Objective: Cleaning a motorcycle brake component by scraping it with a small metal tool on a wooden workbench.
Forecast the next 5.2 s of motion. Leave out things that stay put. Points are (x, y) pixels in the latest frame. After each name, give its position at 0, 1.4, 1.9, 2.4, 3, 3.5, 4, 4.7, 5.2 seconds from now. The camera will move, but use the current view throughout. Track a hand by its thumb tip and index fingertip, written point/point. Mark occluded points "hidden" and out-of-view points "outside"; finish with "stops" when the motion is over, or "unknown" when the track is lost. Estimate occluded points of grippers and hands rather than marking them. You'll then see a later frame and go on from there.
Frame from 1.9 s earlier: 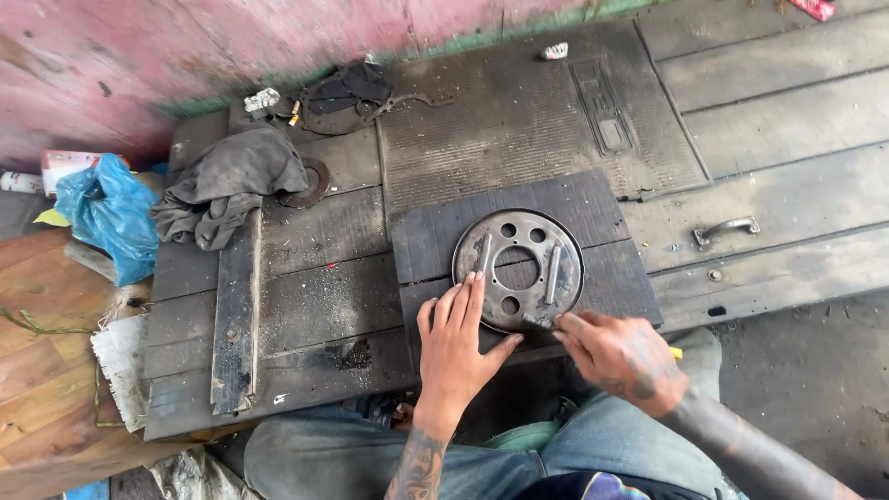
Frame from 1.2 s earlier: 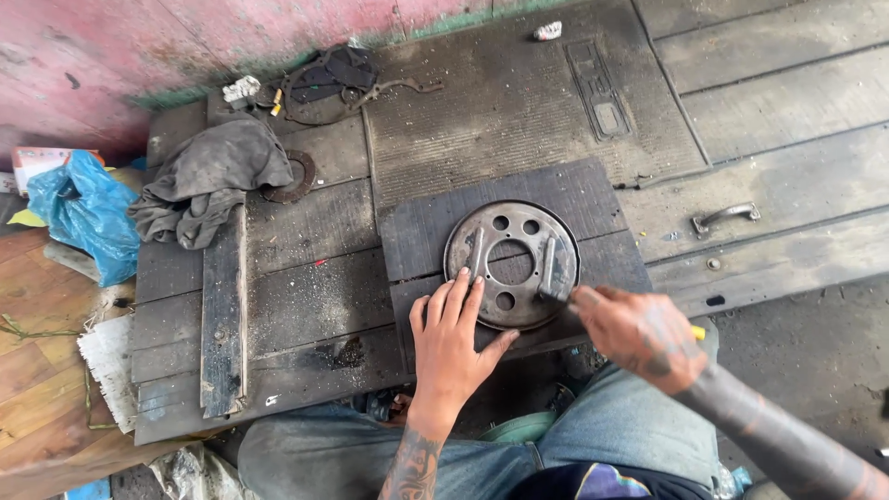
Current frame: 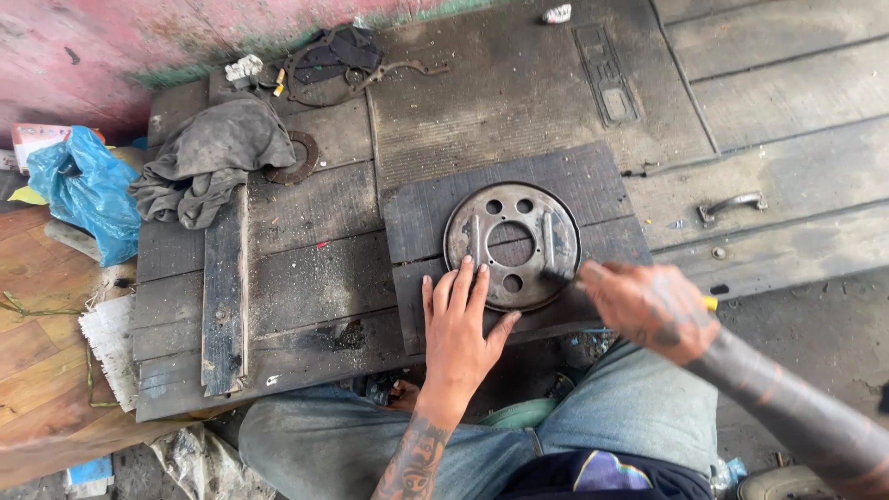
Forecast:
small wire brush with yellow handle: (629, 289) (595, 195) (600, 190) (614, 189) (589, 221) (603, 206) (607, 204) (605, 234) (614, 263)
right hand: (594, 285)/(597, 294) (555, 240)/(555, 232) (557, 239)/(553, 230) (576, 220)/(571, 199) (547, 263)/(545, 253) (555, 244)/(549, 227) (556, 236)/(551, 227) (553, 267)/(558, 261) (566, 289)/(574, 284)

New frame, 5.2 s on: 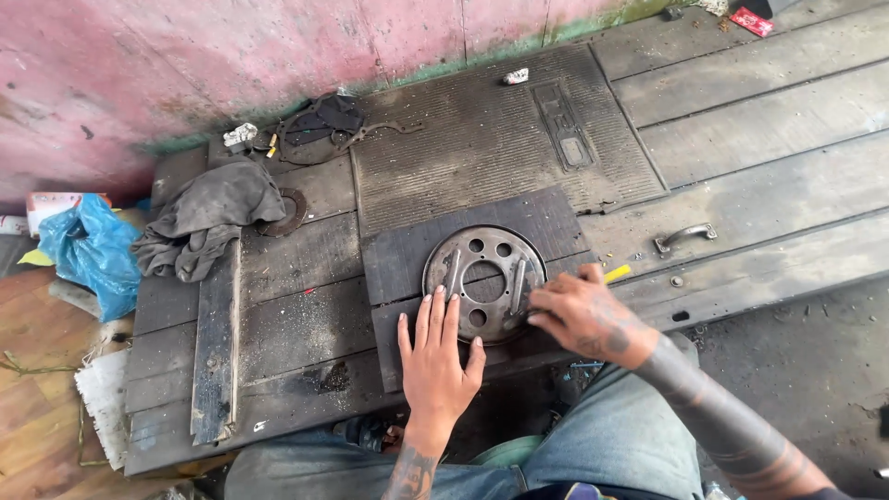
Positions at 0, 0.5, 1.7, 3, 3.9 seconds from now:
small wire brush with yellow handle: (572, 294) (572, 288) (584, 250) (560, 272) (543, 274)
right hand: (531, 321)/(539, 316) (532, 322)/(539, 319) (544, 277)/(554, 272) (520, 302)/(524, 298) (509, 315)/(515, 310)

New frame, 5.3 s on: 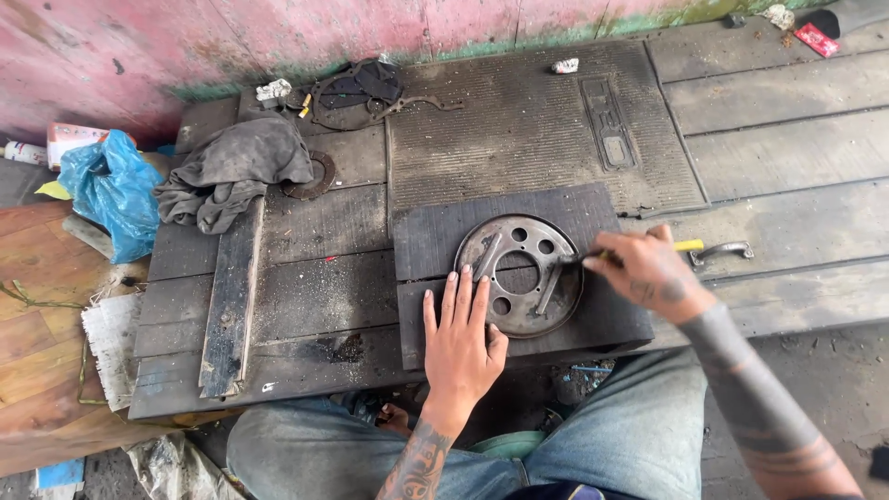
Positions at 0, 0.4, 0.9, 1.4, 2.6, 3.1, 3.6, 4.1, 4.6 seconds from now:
small wire brush with yellow handle: (629, 254) (618, 266) (600, 279) (604, 269) (606, 272) (641, 240) (605, 265) (604, 249) (600, 269)
left hand: (491, 330)/(486, 278) (490, 330)/(486, 279) (491, 329)/(485, 278) (492, 329)/(485, 279) (491, 327)/(485, 278) (486, 324)/(486, 275) (555, 367)/(550, 327) (552, 370)/(551, 328) (540, 368)/(540, 334)
right hand: (587, 269)/(591, 263) (570, 284)/(576, 279) (541, 299)/(554, 295) (556, 265)/(569, 273) (559, 266)/(571, 269) (599, 239)/(602, 234) (565, 286)/(570, 271) (556, 278)/(554, 263) (557, 280)/(566, 271)

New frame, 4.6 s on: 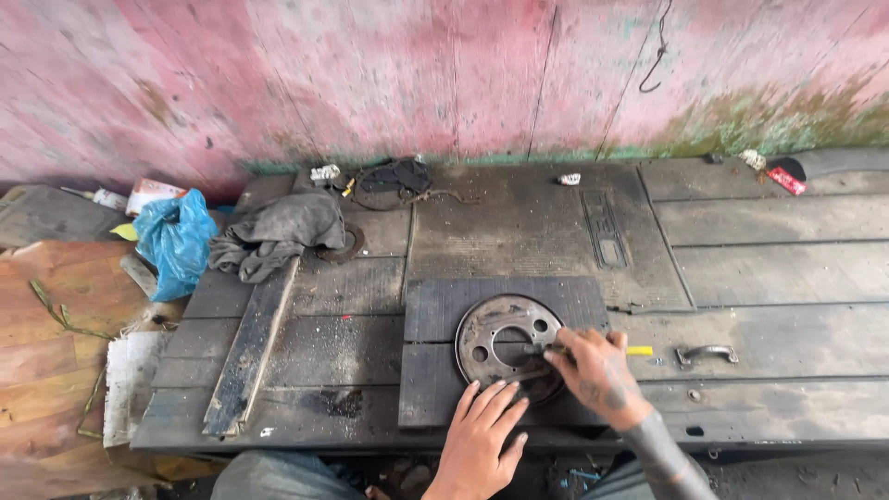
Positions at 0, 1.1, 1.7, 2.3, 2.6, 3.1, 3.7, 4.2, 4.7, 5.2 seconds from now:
small wire brush with yellow handle: (588, 350) (587, 362) (592, 355) (574, 370) (590, 366) (592, 372) (590, 380) (585, 379) (585, 371) (579, 377)
left hand: (525, 434)/(527, 401) (522, 409)/(513, 379) (518, 412)/(506, 381) stops
right hand: (548, 355)/(557, 349) (546, 370)/(552, 360) (549, 357)/(558, 355) (531, 374)/(541, 373) (545, 368)/(556, 369) (546, 376)/(553, 375) (546, 382)/(556, 381) (538, 381)/(547, 380) (537, 371)/(547, 370) (539, 381)/(542, 384)

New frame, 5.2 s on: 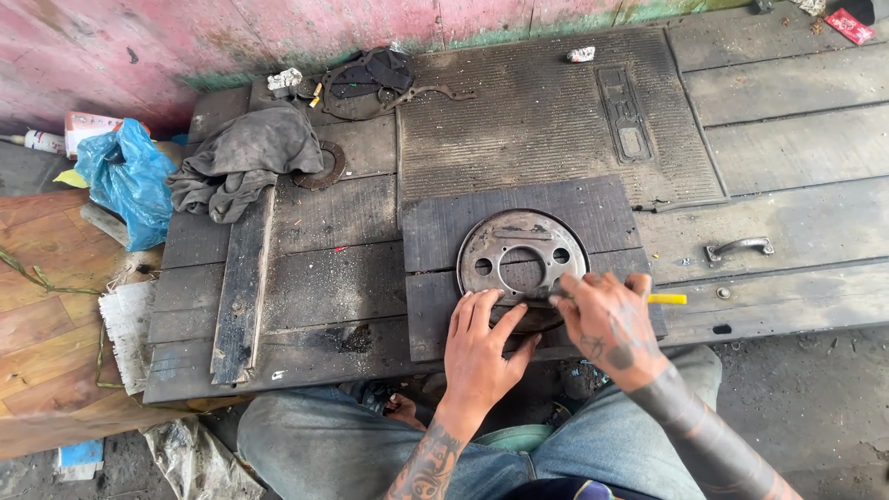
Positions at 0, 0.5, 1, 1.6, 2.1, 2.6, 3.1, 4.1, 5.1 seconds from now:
small wire brush with yellow handle: (606, 296) (606, 298) (592, 294) (583, 295) (655, 265) (635, 291) (635, 297) (566, 205) (516, 206)
left hand: (535, 336)/(523, 308) (537, 335)/(520, 302) (539, 337)/(488, 273) (541, 337)/(486, 272) (539, 340)/(495, 276) (542, 337)/(513, 290) (541, 336)/(513, 292) (536, 337)/(516, 299) (524, 337)/(513, 300)
right hand: (560, 304)/(564, 306) (561, 306)/(566, 301) (553, 306)/(547, 294) (542, 304)/(537, 292) (609, 262)/(620, 258) (589, 308)/(596, 302) (588, 317)/(589, 320) (526, 216)/(524, 208) (473, 238)/(480, 232)

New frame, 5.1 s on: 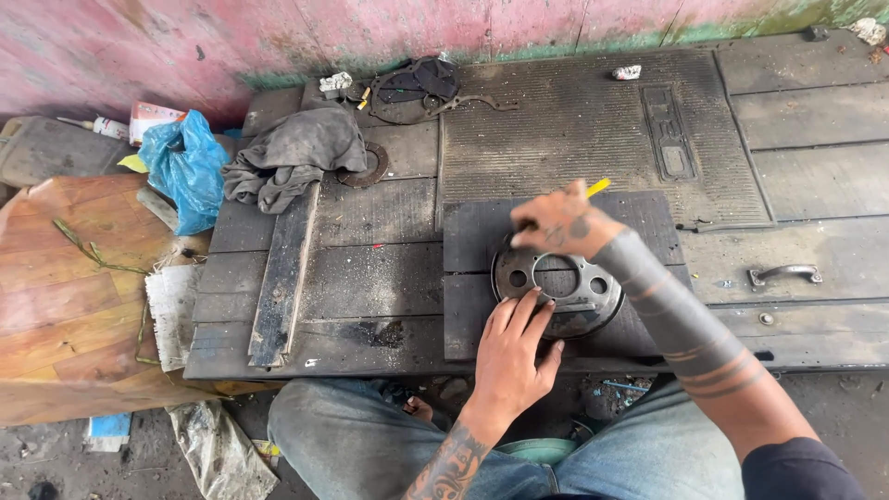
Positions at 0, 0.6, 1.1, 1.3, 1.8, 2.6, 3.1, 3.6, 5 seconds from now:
small wire brush with yellow handle: (558, 214) (663, 235) (629, 222) (585, 219) (607, 206) (656, 245) (687, 299) (681, 275) (689, 322)
left hand: (560, 343)/(551, 306) (561, 339)/(553, 303) (564, 339)/(554, 304) (563, 338)/(558, 300) (562, 339)/(557, 302) (563, 338)/(560, 303) (564, 338)/(559, 302) (563, 338)/(560, 301) (564, 350)/(537, 319)
right hand: (514, 242)/(520, 237) (613, 231)/(620, 213) (580, 218)/(587, 226) (533, 224)/(550, 224) (555, 214)/(577, 218) (607, 228)/(614, 233) (630, 299)/(644, 309) (632, 303)/(630, 303) (639, 318)/(633, 316)

